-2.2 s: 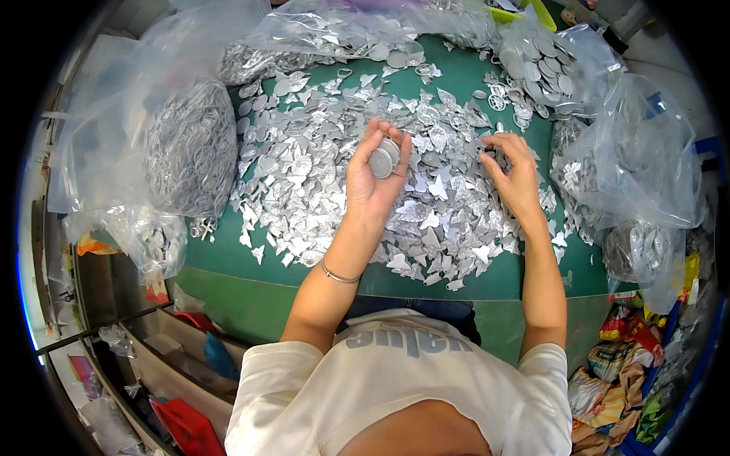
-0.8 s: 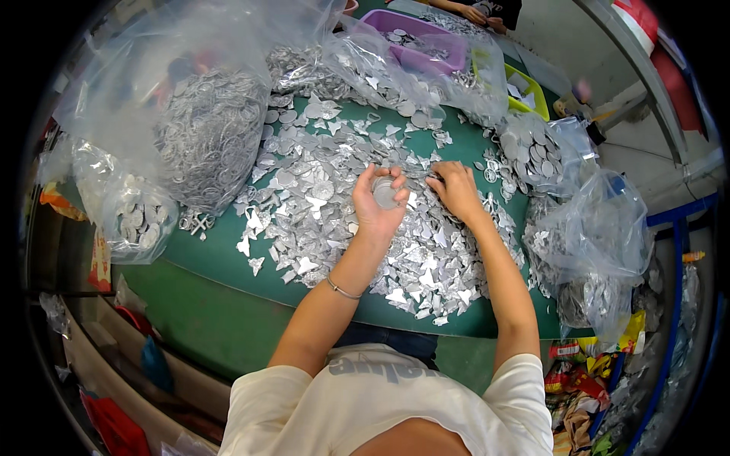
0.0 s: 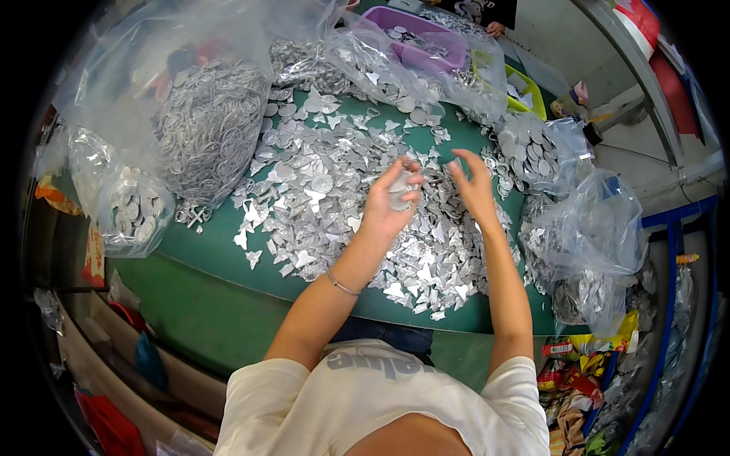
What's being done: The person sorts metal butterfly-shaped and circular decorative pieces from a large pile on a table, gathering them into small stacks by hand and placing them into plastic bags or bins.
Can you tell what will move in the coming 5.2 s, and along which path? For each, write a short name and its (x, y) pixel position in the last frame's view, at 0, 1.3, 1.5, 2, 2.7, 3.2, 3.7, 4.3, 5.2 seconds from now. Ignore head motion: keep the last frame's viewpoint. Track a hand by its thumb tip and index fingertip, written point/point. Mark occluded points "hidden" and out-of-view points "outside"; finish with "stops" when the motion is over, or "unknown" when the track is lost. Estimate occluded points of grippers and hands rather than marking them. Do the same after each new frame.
stack of round metal discs: (400, 192) (389, 190) (389, 187) (374, 180) (323, 218) (321, 308) (281, 262) (281, 269) (278, 247)
left hand: (392, 161)/(401, 160) (375, 156)/(390, 165) (372, 157)/(388, 160) (362, 151)/(373, 141) (322, 194)/(309, 171) (308, 278)/(326, 280) (287, 244)/(291, 237) (288, 252)/(289, 246) (283, 237)/(286, 230)
right hand: (447, 171)/(448, 159) (488, 221)/(490, 215) (472, 215)/(476, 200) (461, 234)/(461, 216) (484, 221)/(482, 211) (355, 241)/(355, 211) (335, 171)/(332, 154) (296, 178)/(293, 163) (364, 178)/(353, 167)

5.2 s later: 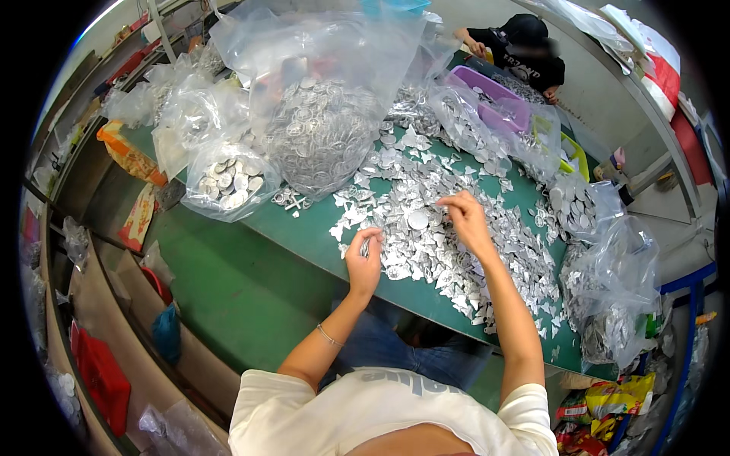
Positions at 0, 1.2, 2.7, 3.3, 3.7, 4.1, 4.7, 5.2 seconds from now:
stack of round metal discs: (366, 247) (468, 236) (473, 247) (551, 229) hidden hidden hidden hidden
few embossed metal discs: hidden (484, 226) (506, 234) hidden hidden hidden (277, 202) hidden
left hand: (373, 240)/(376, 235) (463, 203)/(486, 209) (477, 228)/(481, 229) (562, 212)/(557, 213) (576, 201)/(573, 193) (491, 225)/(494, 225) (255, 194)/(262, 185) (224, 174)/(224, 169)
right hand: (447, 207)/(440, 197) (491, 224)/(486, 226) (513, 229)/(502, 229) (513, 231)/(507, 223) (511, 232)/(504, 225) (498, 234)/(496, 217) (483, 236)/(481, 228) (496, 235)/(495, 231)

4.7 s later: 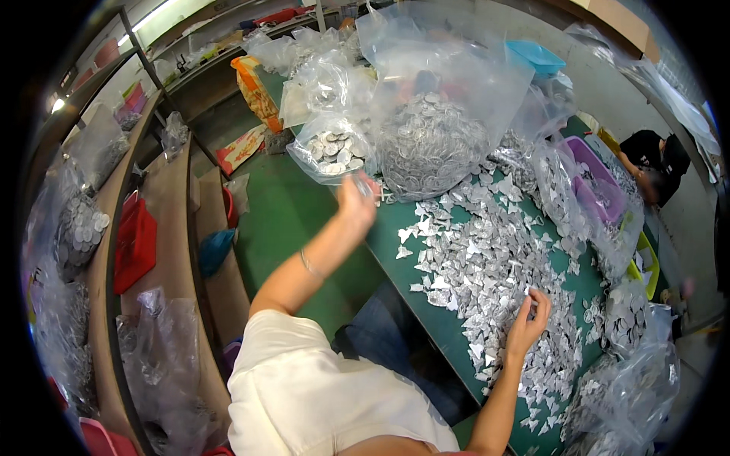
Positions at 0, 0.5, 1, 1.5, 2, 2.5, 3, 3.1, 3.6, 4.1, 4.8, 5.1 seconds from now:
clear plastic bag of metal pieces: (559, 194) (559, 194) (552, 183) (564, 159) (567, 170) (565, 172) (565, 177) (566, 177) (569, 185) (556, 186) stops
left hand: (348, 172)/(357, 167) (329, 144)/(331, 141) (495, 229)/(506, 227) (555, 201)/(565, 175) (574, 149)/(569, 146) (574, 142)/(569, 142) (574, 146)/(568, 146) (574, 147)/(570, 147) (569, 172)/(567, 168) (538, 264)/(539, 257) (497, 303)/(519, 293) (490, 308)/(508, 305)
right hand: (528, 299)/(530, 292) (540, 305)/(541, 301) (557, 236)/(576, 224) (598, 158)/(599, 169) (594, 170)/(597, 171) (566, 215)/(579, 209) (554, 223)/(563, 213) (548, 228)/(556, 217) (530, 264)/(548, 234) (533, 296)/(543, 274) (508, 327)/(533, 300) (524, 345)/(528, 331)

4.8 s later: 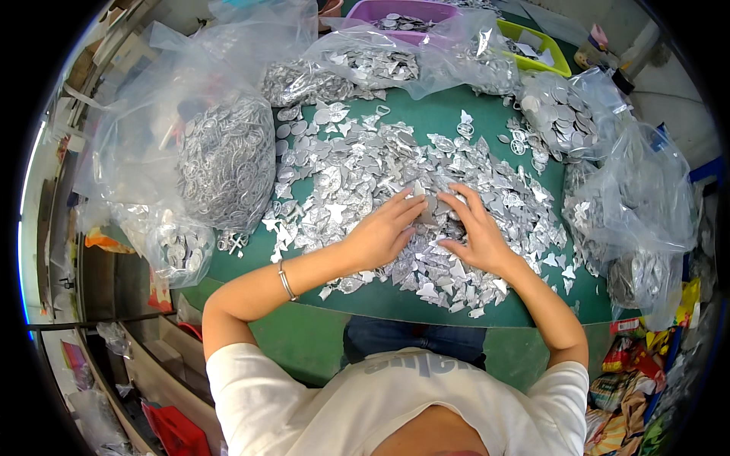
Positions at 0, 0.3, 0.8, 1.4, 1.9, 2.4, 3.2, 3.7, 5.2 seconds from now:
round metal discs: hidden (428, 223) (438, 220) (426, 208) (399, 156) (358, 179) (352, 175) (352, 174) (346, 170)
few embossed metal discs: hidden hidden hidden hidden hidden (457, 138) (462, 141) (400, 225) (562, 278)
left hand: (411, 231)/(424, 203) (408, 244)/(421, 227) (431, 236)/(432, 214) (422, 219)/(422, 199) (400, 159)/(406, 147) (350, 155)/(357, 150) (341, 153)/(350, 147) (342, 151)/(351, 144) (331, 149)/(343, 138)
right hand: (444, 241)/(444, 198) (476, 243)/(467, 229) (476, 243)/(480, 236) (480, 233)/(481, 218) (493, 186)/(482, 185) (457, 132)/(459, 135) (458, 119)/(450, 125) (399, 235)/(406, 215) (576, 248)/(570, 237)

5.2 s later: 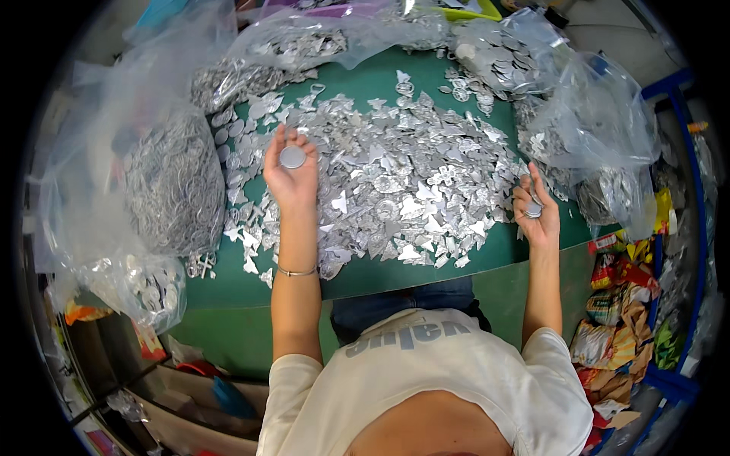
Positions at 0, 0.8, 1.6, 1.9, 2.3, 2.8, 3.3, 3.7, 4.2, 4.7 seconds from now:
round metal discs: (292, 157) (446, 228) (397, 240) (379, 244) (292, 284) (275, 293) stops
few embossed metal discs: (534, 209) (463, 227) hidden hidden hidden hidden hidden hidden hidden hidden
left hand: (273, 140)/(282, 126) (446, 203)/(452, 178) (390, 231)/(410, 212) (359, 224)/(377, 214) (280, 270)/(276, 259) (275, 277)/(269, 273) stops
right hand: (540, 178)/(531, 168) (445, 223)/(449, 220) (410, 203)/(405, 198) (391, 250)/(387, 227) (355, 198)/(350, 191) (252, 141)/(260, 111) (225, 144)/(217, 129) (251, 153)/(239, 140) (255, 167)/(240, 155) (277, 211)/(259, 196)

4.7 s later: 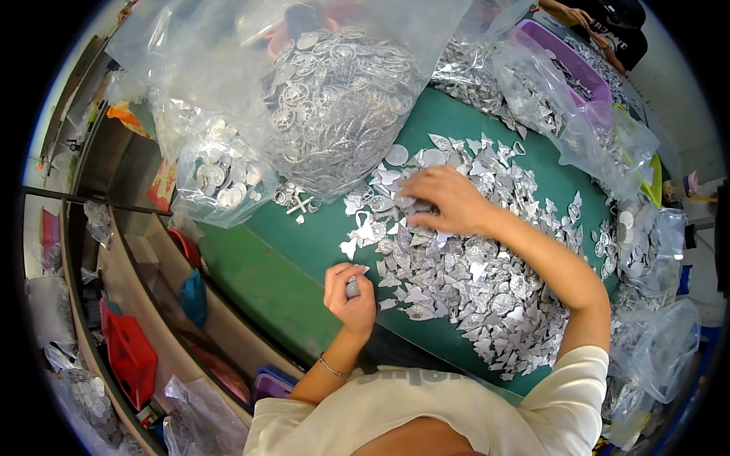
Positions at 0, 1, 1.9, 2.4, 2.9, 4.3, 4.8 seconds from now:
round metal discs: (352, 288) (358, 288) (363, 284) stops
handful of round metal medallions: hidden (484, 244) hidden hidden (463, 230) (424, 273) (463, 216)
right hand: (415, 223)/(409, 194) (486, 262)/(486, 230) (441, 244)/(442, 214) (437, 235)/(448, 216) (463, 223)/(457, 216) (409, 273)/(422, 266) (466, 178)/(460, 187)

